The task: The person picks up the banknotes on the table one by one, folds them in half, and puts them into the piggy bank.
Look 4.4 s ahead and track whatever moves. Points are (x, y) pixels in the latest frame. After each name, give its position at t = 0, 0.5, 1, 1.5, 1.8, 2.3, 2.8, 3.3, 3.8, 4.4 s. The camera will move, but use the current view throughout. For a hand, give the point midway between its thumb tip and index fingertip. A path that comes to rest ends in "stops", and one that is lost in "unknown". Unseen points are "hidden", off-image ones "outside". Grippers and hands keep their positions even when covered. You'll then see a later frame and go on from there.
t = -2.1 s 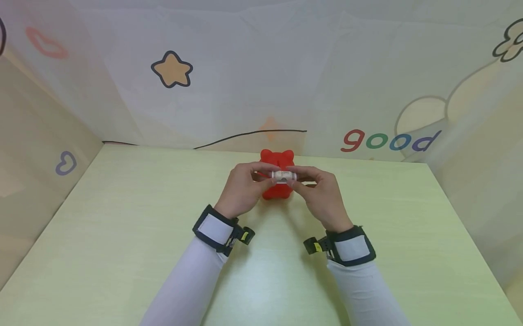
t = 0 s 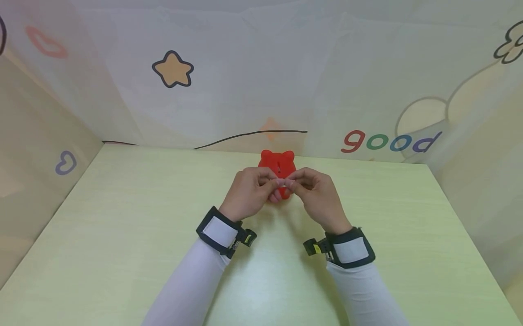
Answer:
small folded banknote: (284, 183) (285, 184) (285, 183) (283, 176) (297, 170) (308, 160) (307, 166) (298, 167) (286, 161) hidden
left hand: (285, 184) (286, 185) (286, 185) (286, 177) (281, 169) (290, 182) (291, 184) (289, 184) stops
right hand: (288, 181) (289, 182) (290, 181) (290, 176) (303, 166) (310, 160) (307, 164) (302, 159) (287, 154) (277, 158)

